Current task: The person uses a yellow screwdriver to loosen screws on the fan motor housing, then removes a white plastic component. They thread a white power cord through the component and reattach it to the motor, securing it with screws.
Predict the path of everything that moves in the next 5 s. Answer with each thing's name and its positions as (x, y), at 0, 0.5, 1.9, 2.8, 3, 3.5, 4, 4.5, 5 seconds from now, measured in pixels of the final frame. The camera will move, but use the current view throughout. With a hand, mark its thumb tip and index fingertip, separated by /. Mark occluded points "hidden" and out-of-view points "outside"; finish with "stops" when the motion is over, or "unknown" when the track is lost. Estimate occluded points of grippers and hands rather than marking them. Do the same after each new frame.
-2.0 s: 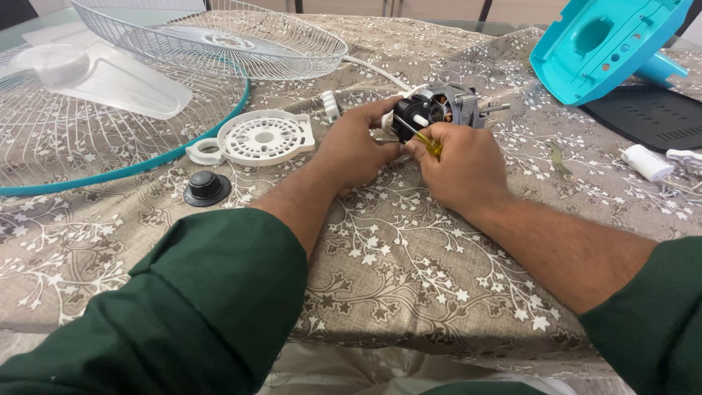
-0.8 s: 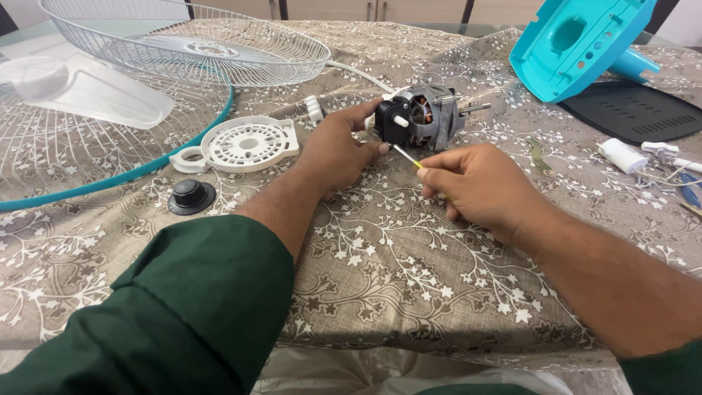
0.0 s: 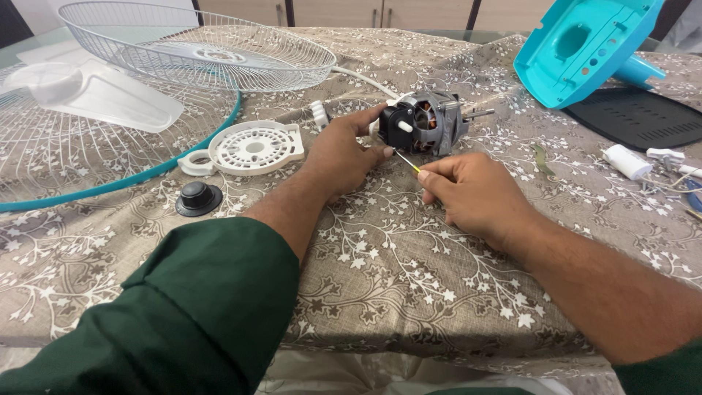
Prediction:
yellow screwdriver: (417, 170) (418, 166) (421, 182) (423, 182) (417, 181) (419, 181) (420, 181) (419, 186) (422, 175)
right hand: (423, 177)/(417, 183) (415, 175)/(423, 182) (410, 164)/(407, 174) (406, 165)/(406, 175) (419, 163)/(405, 179) (421, 159)/(400, 176) (418, 160)/(399, 172) (416, 168)/(409, 172) (419, 156)/(414, 164)

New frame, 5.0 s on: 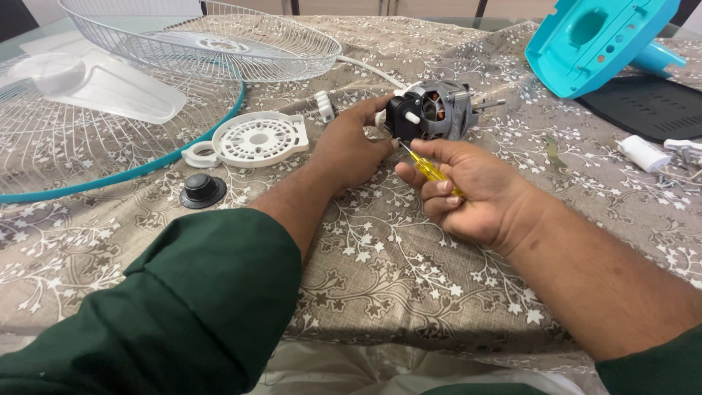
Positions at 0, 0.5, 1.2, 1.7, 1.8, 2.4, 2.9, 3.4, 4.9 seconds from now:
yellow screwdriver: (428, 169) (428, 174) (432, 177) (424, 164) (424, 172) (425, 172) (431, 173) (443, 138) (441, 139)
right hand: (425, 149)/(420, 158) (424, 150)/(410, 155) (424, 159)/(412, 172) (422, 147)/(418, 157) (413, 152)/(410, 161) (428, 152)/(411, 161) (426, 162)/(410, 163) (444, 142)/(440, 139) (446, 123)/(425, 144)

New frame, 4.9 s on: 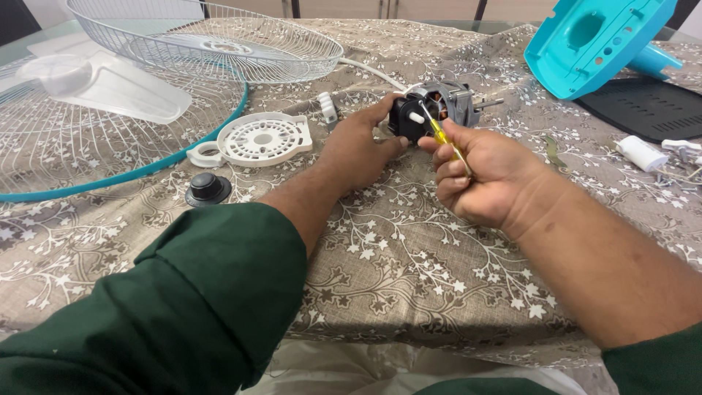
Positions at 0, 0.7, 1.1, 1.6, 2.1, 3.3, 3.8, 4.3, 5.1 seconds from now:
yellow screwdriver: (444, 138) (446, 142) (444, 139) (445, 143) (451, 140) (440, 154) (438, 158) (426, 160) (428, 162)
right hand: (450, 122)/(429, 143) (449, 123)/(438, 147) (450, 125)/(435, 146) (447, 126)/(428, 147) (456, 131)/(440, 147) (440, 166)/(449, 157) (431, 166)/(442, 161) (434, 159)/(438, 183) (434, 159)/(444, 190)

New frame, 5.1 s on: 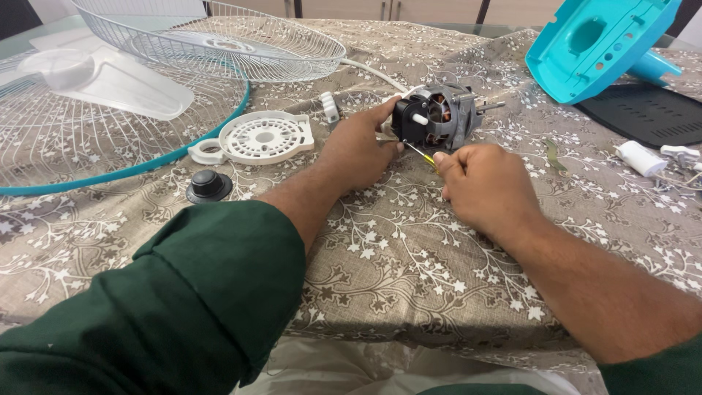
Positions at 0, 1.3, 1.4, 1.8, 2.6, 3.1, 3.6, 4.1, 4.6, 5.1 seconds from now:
yellow screwdriver: (431, 161) (441, 149) (453, 137) (458, 128) (453, 118) (462, 139) (553, 105) (581, 116) (565, 132) (565, 132)
left hand: (401, 150)/(399, 94) (404, 148)/(398, 90) (403, 147)/(395, 92) (409, 145)/(399, 93) (410, 148)/(400, 95) (410, 148)/(400, 93) (405, 149)/(397, 97) (381, 131)/(376, 93) (382, 130)/(375, 95) (397, 137)/(387, 91)
right hand: (438, 159)/(447, 190) (445, 147)/(442, 160) (465, 141)/(459, 150) (457, 138)/(466, 129) (464, 123)/(466, 138) (458, 122)/(445, 131) (554, 116)/(548, 97) (547, 135)/(561, 138) (547, 151)/(556, 154) (550, 152)/(561, 152)

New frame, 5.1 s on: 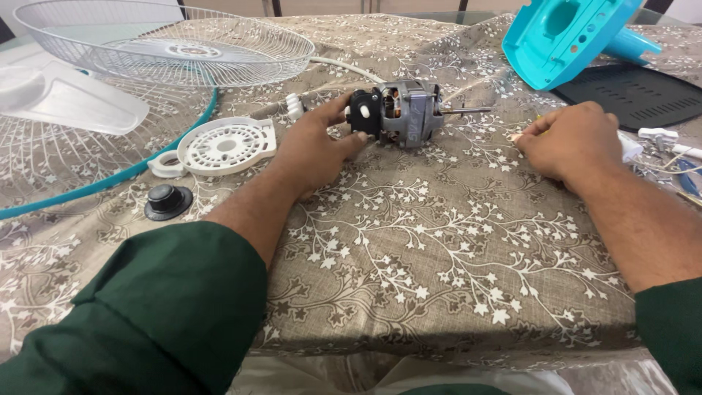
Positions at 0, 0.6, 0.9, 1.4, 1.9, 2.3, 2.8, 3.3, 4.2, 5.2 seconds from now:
fan motor with black gearbox: (397, 113) (416, 119) (426, 121) (422, 120) (427, 118) (438, 116) (443, 116) (439, 115) (435, 109) (441, 109)
white plastic motor bracket: hidden hidden (372, 142) (353, 131) (360, 129) (374, 126) (381, 126) (372, 111) (361, 117) (372, 130)
flat metal link arm: (518, 137) (545, 118) (540, 132) (515, 109) (529, 69) (503, 92) (505, 92) (502, 100) (422, 123) (442, 113)
left hand: (361, 140)/(349, 93) (389, 142)/(383, 120) (413, 176)/(409, 122) (373, 145)/(337, 81) (373, 157)/(354, 116) (395, 153)/(363, 111) (392, 157)/(379, 99) (380, 128)/(360, 98) (359, 142)/(345, 81) (383, 165)/(384, 101)
right hand: (521, 144)/(532, 143) (547, 100)/(561, 91) (539, 103)/(535, 98) (530, 125)/(512, 99) (514, 103)/(513, 110) (498, 125)/(495, 135) (486, 133)/(478, 134) (492, 126)/(481, 134) (413, 156)/(407, 156) (426, 142)/(421, 139)

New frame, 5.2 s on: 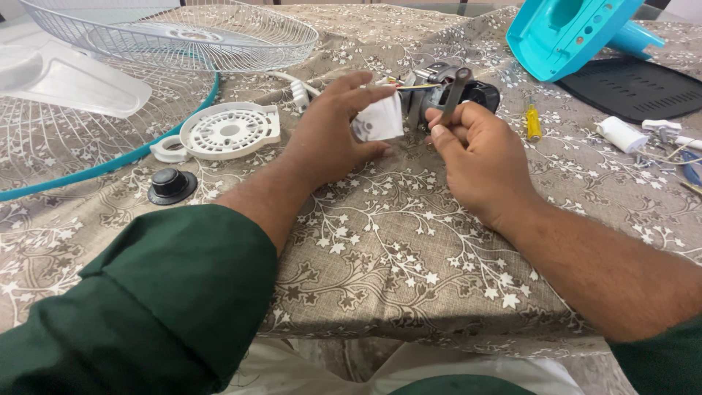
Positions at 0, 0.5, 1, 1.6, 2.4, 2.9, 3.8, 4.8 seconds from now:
white plastic motor bracket: (380, 116) (377, 104) (368, 108) (368, 106) (366, 109) (377, 109) hidden hidden
flat metal link arm: (452, 99) (453, 98) (448, 98) (417, 123) (403, 127) (408, 141) (438, 141) (431, 143)
left hand: (390, 152)/(393, 87) (371, 88)/(352, 108) (350, 91)/(349, 111) (363, 98)/(350, 94) (357, 95)/(344, 89) (387, 136)/(403, 110) (417, 142)/(415, 135) (403, 139)/(406, 137)
right hand: (434, 129)/(429, 127) (434, 129)/(428, 120) (430, 129)/(425, 125) (425, 145)/(432, 140) (420, 149)/(417, 143) (411, 169)/(414, 153) (454, 157)/(475, 157) (450, 157)/(478, 156)

